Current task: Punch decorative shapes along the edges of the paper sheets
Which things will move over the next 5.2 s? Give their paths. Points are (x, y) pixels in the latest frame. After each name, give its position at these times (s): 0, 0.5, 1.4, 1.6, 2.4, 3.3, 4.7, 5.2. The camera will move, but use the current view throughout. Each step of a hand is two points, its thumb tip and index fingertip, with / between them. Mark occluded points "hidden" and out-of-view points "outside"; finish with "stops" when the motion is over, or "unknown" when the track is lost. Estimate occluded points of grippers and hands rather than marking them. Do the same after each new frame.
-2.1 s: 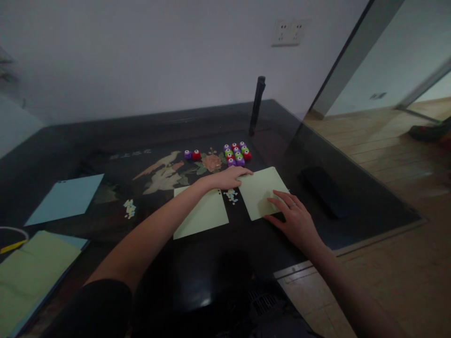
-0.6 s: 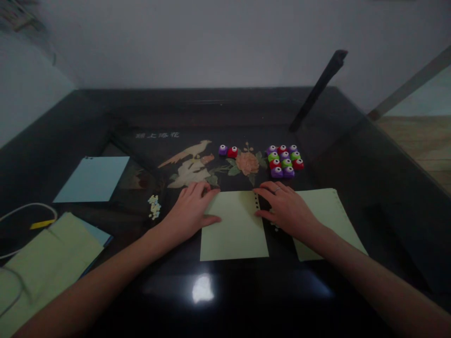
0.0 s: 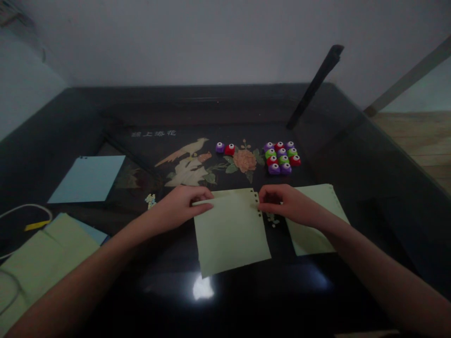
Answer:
light green paper sheet with star holes: (230, 230) (224, 228) (228, 221) (227, 221) (233, 221) (234, 222) (236, 240) (232, 226)
red mini craft punch: (230, 149) (230, 149) (230, 149) (230, 149) (229, 149) (252, 194) (262, 236) (288, 216)
left hand: (212, 205)/(211, 205) (200, 189)/(203, 192) (244, 191)/(244, 187) (243, 193)/(244, 186) (235, 154)/(236, 153) (251, 198)/(259, 187) (261, 232)/(262, 228) (249, 203)/(259, 192)
right hand: (255, 206)/(261, 208) (258, 221)/(276, 228) (248, 217)/(259, 222) (247, 212)/(258, 221) (256, 221)/(265, 226) (265, 222)/(257, 209) (263, 242)/(258, 229) (274, 220)/(268, 208)

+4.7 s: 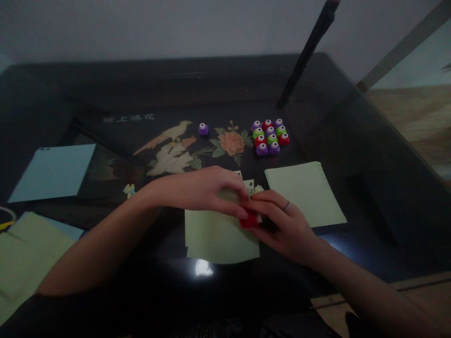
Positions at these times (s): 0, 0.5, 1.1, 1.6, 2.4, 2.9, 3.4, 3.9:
light green paper sheet with star holes: (221, 223) (217, 209) (218, 210) (216, 209) (219, 211) (222, 210) (224, 209) (226, 210)
red mini craft punch: (249, 218) (273, 195) (260, 200) (255, 199) (254, 204) (253, 204) (256, 204) (258, 203)
left hand: (245, 214)/(247, 209) (232, 185)/(243, 173) (238, 187)/(228, 190) (236, 184)/(226, 188) (240, 184)/(230, 187) (242, 184)/(234, 187) (246, 184)/(237, 185) (248, 182)/(240, 185)
right hand: (247, 223)/(241, 211) (259, 200)/(253, 189) (256, 212)/(250, 197) (256, 208)/(249, 194) (253, 214)/(248, 198) (252, 215)/(248, 200) (252, 212)/(250, 201) (251, 210)/(250, 200)

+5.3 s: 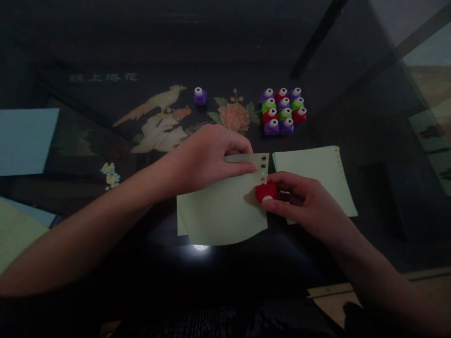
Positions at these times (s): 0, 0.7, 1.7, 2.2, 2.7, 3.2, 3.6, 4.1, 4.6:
light green paper sheet with star holes: (225, 200) (226, 201) (225, 201) (225, 201) (225, 201) (225, 201) (225, 202) (231, 202) (234, 209)
left hand: (255, 166)/(246, 169) (257, 166)/(246, 169) (257, 167)/(247, 168) (256, 167)/(246, 169) (256, 167)/(247, 169) (257, 166)/(248, 169) (257, 166)/(247, 168) (259, 171)/(255, 167) (255, 175)/(246, 177)
right hand: (258, 202)/(256, 188) (258, 202)/(257, 188) (257, 201)/(257, 187) (257, 201)/(257, 187) (258, 200)/(257, 186) (257, 200)/(256, 186) (257, 199)/(256, 184) (265, 196)/(263, 184) (266, 198)/(266, 187)

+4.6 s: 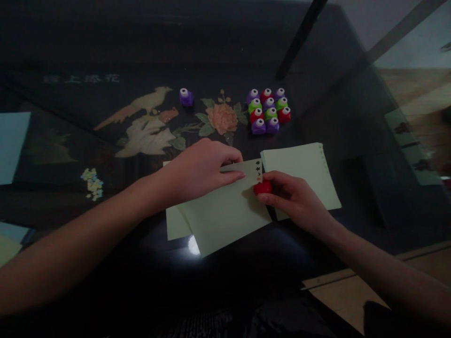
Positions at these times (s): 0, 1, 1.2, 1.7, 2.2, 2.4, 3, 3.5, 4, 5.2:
light green paper sheet with star holes: (223, 208) (227, 207) (227, 207) (226, 206) (226, 206) (226, 206) (228, 207) (219, 197) (220, 200) (224, 212)
red mini craft punch: (263, 189) (265, 188) (264, 188) (264, 187) (265, 186) (267, 185) (270, 183) (278, 177) (284, 170) (288, 122)
left hand: (243, 174)/(234, 176) (238, 177)/(232, 179) (237, 176)/(233, 179) (237, 175)/(233, 178) (237, 175)/(232, 178) (237, 175)/(232, 179) (237, 174)/(232, 177) (234, 166)/(226, 168) (235, 168)/(230, 172) (236, 176)/(231, 179)
right hand: (255, 196)/(255, 185) (256, 196)/(255, 182) (256, 198)/(255, 183) (256, 197)/(255, 179) (256, 198)/(255, 178) (258, 196)/(257, 178) (262, 195)/(260, 176) (271, 186)/(268, 169) (280, 176)/(274, 164) (283, 127)/(286, 122)

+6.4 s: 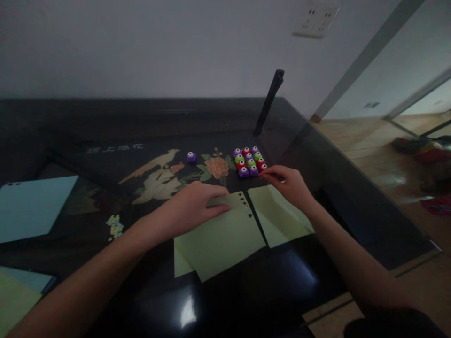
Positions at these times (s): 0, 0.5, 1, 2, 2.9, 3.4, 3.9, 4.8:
light green paper sheet with star holes: (222, 234) (221, 240) (225, 240) (223, 233) (217, 228) stops
left hand: (230, 206)/(225, 209) (234, 215)/(229, 219) (232, 215)/(228, 217) (231, 214)/(238, 201) (240, 237)/(239, 240) (236, 237)/(237, 241) (237, 238)/(237, 240) (237, 241)/(237, 245)
right hand: (262, 177)/(259, 180) (251, 226)/(254, 224) (250, 230)/(255, 229) (247, 228)/(252, 230) (241, 233)/(246, 234) (242, 234)/(244, 238) stops

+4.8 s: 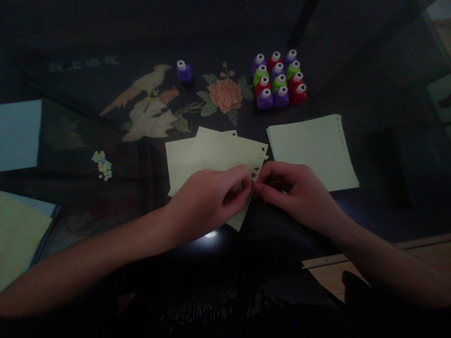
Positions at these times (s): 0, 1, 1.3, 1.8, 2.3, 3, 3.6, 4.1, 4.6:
light green paper sheet with star holes: (220, 174) (219, 175) (216, 183) (209, 198) (209, 203) (217, 190) (230, 180) (232, 163) (336, 141)
left hand: (244, 191)/(244, 196) (245, 190)/(245, 195) (242, 184)/(243, 188) (259, 148)/(259, 151) (257, 155)/(262, 158) (261, 134)/(260, 142) (201, 144)/(198, 150) (187, 138)/(187, 146) (289, 102)/(292, 102)
right hand: (249, 187)/(256, 192) (251, 185)/(256, 190) (250, 191)/(254, 197) (252, 197)/(251, 203) (253, 199)/(253, 206) (264, 188)/(261, 195) (275, 173)/(275, 179) (279, 169)/(292, 177) (386, 148)/(387, 134)

